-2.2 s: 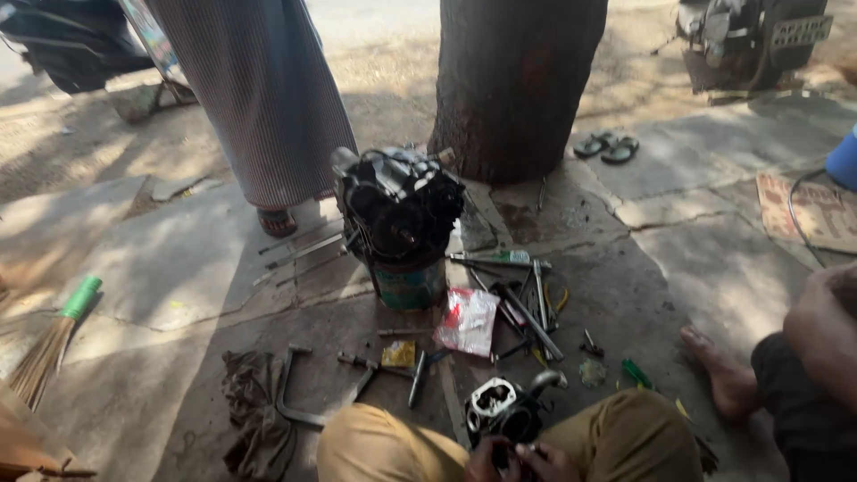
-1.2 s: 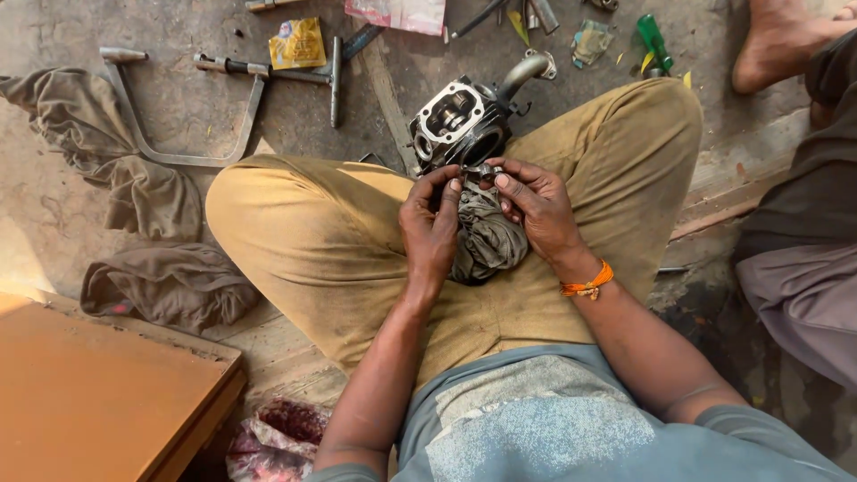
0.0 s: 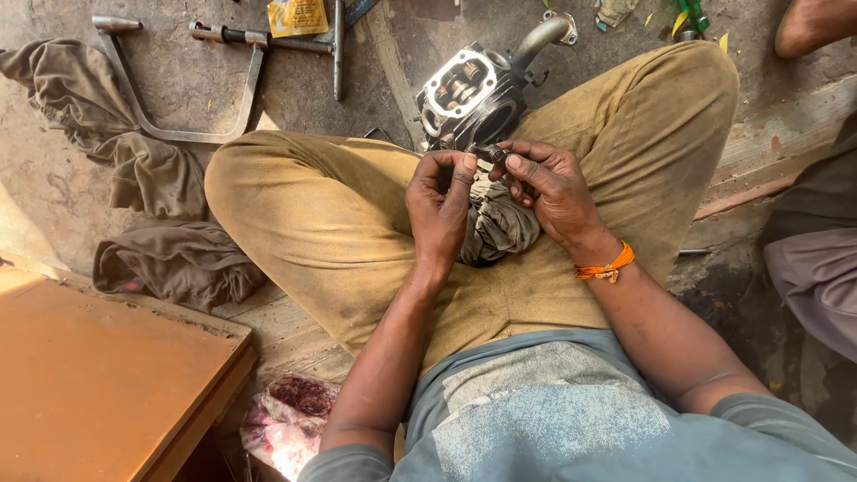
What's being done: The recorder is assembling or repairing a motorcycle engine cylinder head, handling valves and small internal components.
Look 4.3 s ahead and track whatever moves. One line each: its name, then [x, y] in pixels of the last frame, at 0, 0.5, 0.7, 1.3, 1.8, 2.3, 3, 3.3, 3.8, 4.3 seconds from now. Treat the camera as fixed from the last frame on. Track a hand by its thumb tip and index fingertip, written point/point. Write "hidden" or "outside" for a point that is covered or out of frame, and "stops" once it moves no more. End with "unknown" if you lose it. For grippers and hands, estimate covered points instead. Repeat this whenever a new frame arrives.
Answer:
metal rocker arm: [486, 154] [482, 157] [481, 157] [480, 158] [474, 159] [482, 161] [465, 25] [461, 43] [456, 66] [469, 93]
left hand: [465, 160]/[468, 163] [459, 165]/[465, 164] [457, 167]/[462, 166] [447, 160]/[465, 184] [449, 159]/[456, 161] [472, 164]/[472, 157] [460, 55]/[452, 30] [463, 54]/[463, 37] [450, 68]/[448, 61] [472, 107]/[464, 96]
right hand: [512, 160]/[499, 149] [511, 162]/[498, 150] [509, 163]/[496, 152] [508, 165]/[495, 152] [500, 172]/[489, 158] [498, 174]/[483, 166] [522, 37]/[519, 10] [484, 35]/[480, 23] [484, 38]/[486, 40] [492, 42]/[494, 37]

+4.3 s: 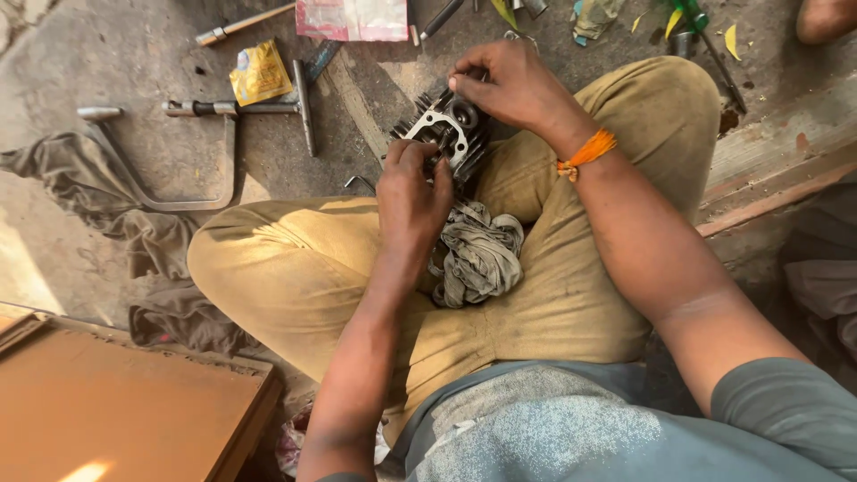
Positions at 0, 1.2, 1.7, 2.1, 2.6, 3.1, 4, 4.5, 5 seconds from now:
motorcycle cylinder head with intake pipe: [449, 137] [449, 145] [451, 147] [451, 142] [453, 140] [452, 164] [441, 162] [425, 151] [436, 147]
metal rocker arm: [435, 147] [453, 156] hidden hidden hidden hidden hidden hidden hidden
hollow steel rocker shaft pin: hidden hidden hidden hidden hidden [531, 75] [531, 104] hidden hidden
left hand: [441, 162]/[431, 150] [439, 155]/[427, 139] [442, 160]/[439, 145] [442, 158]/[441, 144] [467, 192]/[404, 106] [438, 178]/[416, 121] [425, 168]/[407, 114] [411, 189]/[414, 99] [391, 157]/[430, 71]
right hand: [455, 82]/[459, 72] [464, 120]/[467, 119] [462, 124]/[467, 116] [462, 117]/[466, 109] [474, 62]/[483, 48] [521, 44]/[520, 24] [502, 72]/[490, 66] [506, 145]/[501, 125] [484, 198]/[496, 194]

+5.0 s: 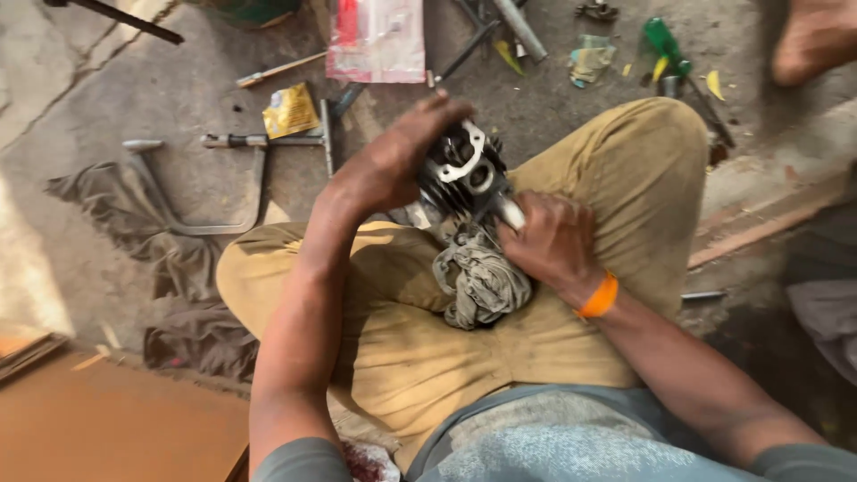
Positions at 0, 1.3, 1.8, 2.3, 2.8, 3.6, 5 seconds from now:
motorcycle cylinder head with intake pipe: [463, 171] [450, 176] [471, 168] [466, 168] [464, 169] [461, 184] [458, 190]
left hand: [424, 179]/[463, 105] [414, 138]/[397, 136] [430, 138]/[417, 119] [416, 151]/[405, 141] [424, 156]/[426, 152] [425, 157]/[433, 156] [414, 156]/[426, 163]
right hand: [506, 218]/[516, 215] [453, 275]/[472, 252] [467, 250]/[498, 245] [506, 176]/[489, 162] [500, 167]/[499, 155] [456, 167]/[461, 150] [452, 164]/[455, 153]

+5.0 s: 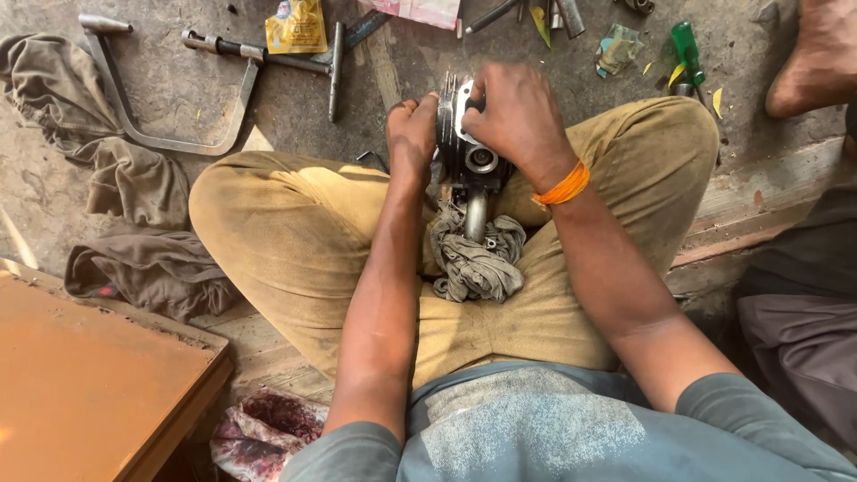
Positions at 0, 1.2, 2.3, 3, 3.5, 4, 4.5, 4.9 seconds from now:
motorcycle cylinder head with intake pipe: [471, 142] [484, 107] [482, 104] [483, 108] [483, 108] [480, 101] [479, 100] [485, 108]
left hand: [430, 95]/[440, 107] [441, 96]/[444, 93] [442, 105]/[442, 91] [444, 112]/[444, 99] [446, 114]/[446, 102] [448, 101]/[447, 93] [428, 81]/[428, 79] [477, 130]/[459, 66]
right hand: [477, 110]/[483, 99] [523, 122]/[505, 107] [526, 119]/[504, 109] [519, 121]/[504, 112] [516, 123]/[507, 110] [517, 113]/[506, 103] [541, 106]/[545, 82] [530, 114]/[528, 89]

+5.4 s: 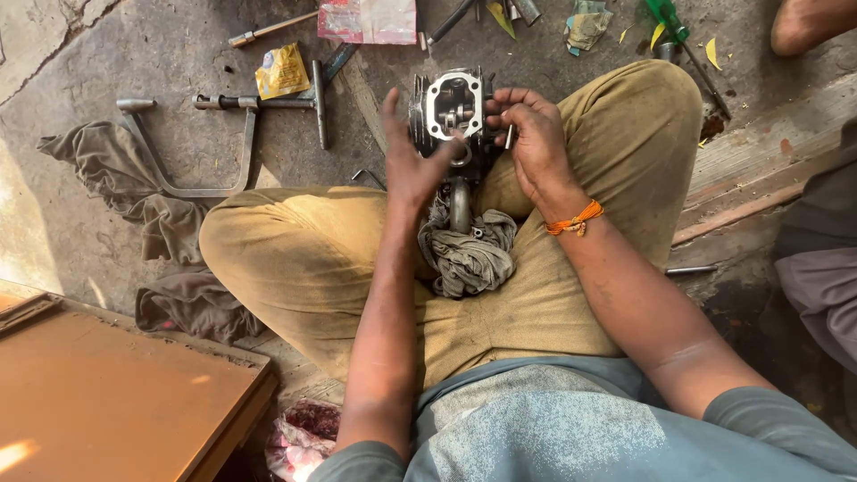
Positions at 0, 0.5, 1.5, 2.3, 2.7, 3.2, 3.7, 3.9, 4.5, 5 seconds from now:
hollow steel rocker shaft pin: [509, 137] [508, 142] [500, 94] [483, 102] [546, 136] [725, 233] [563, 30] [562, 28] [579, 44] [570, 47]
left hand: [468, 142]/[393, 85] [433, 104]/[399, 89] [411, 114]/[409, 99] [412, 113]/[408, 103] [420, 113]/[414, 100] [418, 114]/[411, 97] [413, 119]/[407, 104] stops
right hand: [507, 115]/[497, 97] [501, 118]/[491, 99] [490, 108]/[493, 86] [473, 114]/[471, 94] [505, 121]/[508, 93] [676, 166]/[676, 182] [540, 39]/[545, 20] [540, 38]/[546, 18] [552, 51]/[569, 25] [724, 243]/[746, 232]

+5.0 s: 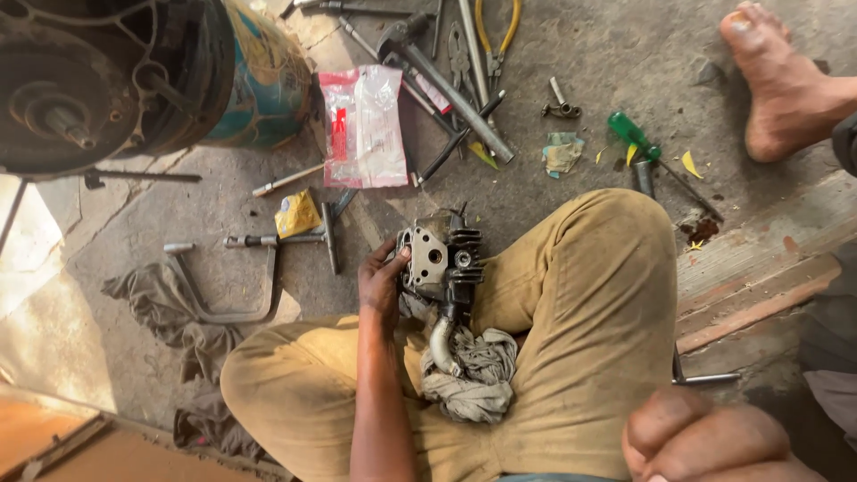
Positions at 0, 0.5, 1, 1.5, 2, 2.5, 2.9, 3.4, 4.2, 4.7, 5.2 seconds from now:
motorcycle cylinder head with intake pipe: [442, 260] [436, 256] [439, 256] [449, 227] [454, 230] [469, 225] [468, 220] [465, 222] [458, 225] stops
hollow steel rocker shaft pin: [517, 246] [506, 252] [501, 248] [485, 333] [474, 385] [437, 423] [447, 408] [448, 426] [466, 325] [457, 307] [467, 284]
left hand: [406, 251]/[404, 234] [402, 250]/[402, 232] [404, 250]/[402, 234] [413, 228]/[405, 214] [413, 224]/[404, 209] [425, 213]/[422, 213] [424, 208]/[430, 215] [422, 212]/[423, 213] [419, 218]/[408, 204] stops
right hand: outside/[700, 477] [482, 253]/[493, 235] [481, 248]/[489, 233] [467, 391]/[466, 345] [460, 390]/[467, 382] [442, 439]/[424, 397] [459, 407]/[452, 398] [456, 419]/[444, 420] [463, 335]/[462, 320] [445, 307]/[454, 303] [454, 286]/[459, 276]

